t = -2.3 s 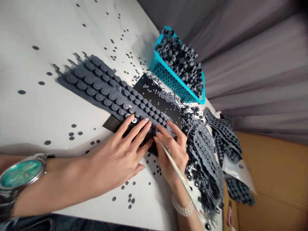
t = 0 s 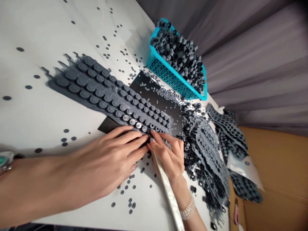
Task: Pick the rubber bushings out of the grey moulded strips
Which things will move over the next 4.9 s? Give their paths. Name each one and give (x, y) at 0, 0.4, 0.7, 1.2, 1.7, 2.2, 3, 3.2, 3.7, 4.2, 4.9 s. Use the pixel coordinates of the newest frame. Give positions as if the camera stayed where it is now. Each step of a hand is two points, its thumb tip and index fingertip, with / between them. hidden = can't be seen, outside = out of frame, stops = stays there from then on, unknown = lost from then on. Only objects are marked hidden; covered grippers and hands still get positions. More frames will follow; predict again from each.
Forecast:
white-handled craft knife: (167, 186) (170, 178) (190, 185) (168, 186) (166, 186) (197, 166) (210, 179) (180, 175) (168, 175) (172, 169) (168, 159)
left hand: (136, 160)/(142, 157) (141, 164)/(148, 148) (140, 168)/(149, 150) (140, 169)/(145, 152) (140, 169)/(146, 151) (140, 175)/(152, 151) (140, 176)/(153, 152) (141, 175)/(151, 153) (141, 176)/(149, 154) (140, 180)/(148, 154) (139, 183)/(149, 154)
right hand: (152, 146)/(149, 144) (165, 136)/(161, 134) (167, 139)/(164, 139) (153, 146)/(149, 143) (153, 146)/(147, 143) (176, 131)/(175, 131) (181, 132)/(180, 132) (161, 136)/(159, 135) (152, 136)/(151, 137) (156, 131)/(152, 132) (163, 125)/(159, 123)

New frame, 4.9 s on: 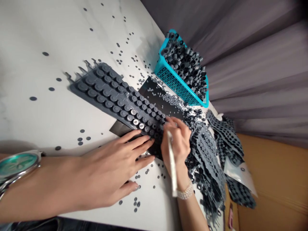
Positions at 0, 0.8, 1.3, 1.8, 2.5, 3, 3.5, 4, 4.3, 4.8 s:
white-handled craft knife: (172, 162) (169, 184) (194, 166) (175, 196) (180, 178) (169, 173) (203, 161) (175, 174) (168, 171) (199, 170)
grey moulded rubber strip: (122, 101) (123, 102) (123, 103) (131, 105) stops
left hand: (145, 183)/(154, 157) (144, 183)/(153, 158) (146, 187)/(158, 157) (146, 106)/(153, 105) (140, 133)/(152, 128) (142, 148)/(152, 133) (140, 149)/(154, 134) (138, 150)/(155, 133) stops
right hand: (168, 129)/(165, 128) (155, 146)/(152, 146) (181, 130)/(180, 129) (169, 155)/(168, 149) (163, 137)/(161, 137) (159, 135)/(157, 133) (183, 128)/(182, 129) (159, 133)/(157, 133) (158, 134)/(156, 132) (177, 135)/(175, 134)

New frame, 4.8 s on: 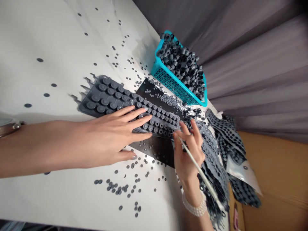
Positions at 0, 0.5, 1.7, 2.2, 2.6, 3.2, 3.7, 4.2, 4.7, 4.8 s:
white-handled craft knife: (200, 171) (174, 184) (159, 181) (232, 171) (221, 174) (206, 188) (175, 186) (165, 182) (197, 168) (193, 177)
left hand: (137, 154)/(154, 135) (139, 153)/(152, 133) (140, 155)/(153, 134) (146, 150)/(155, 136) (159, 145)/(164, 150) (143, 141)/(147, 147) (141, 144)/(140, 152) unknown
right hand: (176, 135)/(174, 135) (156, 141)/(155, 142) (158, 141)/(153, 138) (191, 140)/(188, 144) (187, 153)/(177, 159) (176, 145)/(181, 141) (159, 144)/(157, 145) (157, 143)/(154, 143) (183, 136)/(182, 136) (178, 138)/(177, 140)

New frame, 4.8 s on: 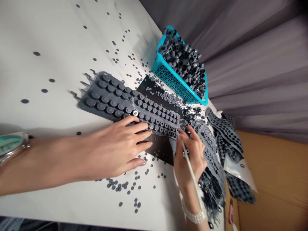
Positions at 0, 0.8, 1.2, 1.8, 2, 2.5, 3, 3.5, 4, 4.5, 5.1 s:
white-handled craft knife: (192, 175) (162, 176) (190, 168) (170, 170) (168, 170) (168, 172) (163, 166) (172, 181) (161, 179) (162, 179) (178, 162)
left hand: (148, 161)/(151, 146) (148, 164)/(151, 149) (148, 166)/(152, 152) (134, 150)/(142, 146) (133, 157)/(147, 146) (142, 158)/(147, 147) (145, 162)/(150, 144) (145, 166)/(149, 145) (144, 164)/(148, 146) (144, 167)/(147, 148) (145, 166)/(151, 145)
right hand: (178, 137)/(177, 138) (162, 138)/(157, 134) (178, 133)/(176, 133) (155, 132)/(154, 132) (154, 132)/(152, 132) (154, 133)/(150, 132) (157, 131)/(151, 128) (157, 139)/(154, 140) (154, 142)/(148, 138) (155, 141)/(148, 135) (175, 132)/(171, 129)

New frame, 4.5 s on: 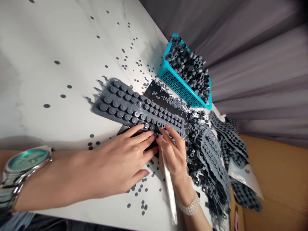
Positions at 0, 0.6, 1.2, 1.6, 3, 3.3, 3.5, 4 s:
white-handled craft knife: (168, 182) (184, 165) (214, 168) (230, 176) (170, 169) (167, 162) (197, 156) (175, 185)
left hand: (151, 169)/(153, 151) (152, 168)/(156, 148) (162, 143)/(169, 139) (154, 151)/(147, 158) (142, 160)/(154, 146) (147, 160)/(155, 146) (148, 161)/(155, 146) (146, 162)/(153, 149)
right hand: (161, 144)/(155, 138) (180, 136)/(176, 133) (186, 150)/(183, 158) (189, 146)/(187, 148) (157, 134)/(154, 133) (163, 128)/(158, 127) (177, 125)/(174, 124) (156, 143)/(153, 142)

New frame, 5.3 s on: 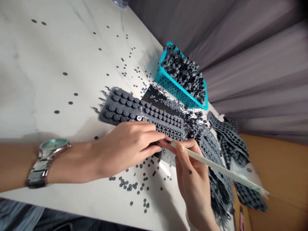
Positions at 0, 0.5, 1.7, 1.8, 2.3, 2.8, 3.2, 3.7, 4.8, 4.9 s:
white-handled craft knife: (217, 167) (219, 182) (164, 164) (168, 156) (175, 179) (165, 175) (192, 149) (218, 158) (166, 167) (165, 166)
left hand: (158, 141)/(165, 139) (140, 152)/(143, 163) (148, 167)/(153, 149) (148, 168)/(154, 149) (149, 169)/(153, 149) (148, 170)/(151, 152) (148, 174)/(156, 151) (156, 134)/(163, 132) (140, 161)/(147, 146) (140, 162)/(147, 147)
right hand: (177, 146)/(176, 149) (186, 144)/(187, 145) (157, 131)/(151, 130) (166, 124)/(160, 124) (155, 143)/(152, 143) (154, 142)/(148, 138) (176, 121)/(172, 119) (181, 135)/(179, 138) (149, 134)/(145, 135) (149, 134)/(145, 134)

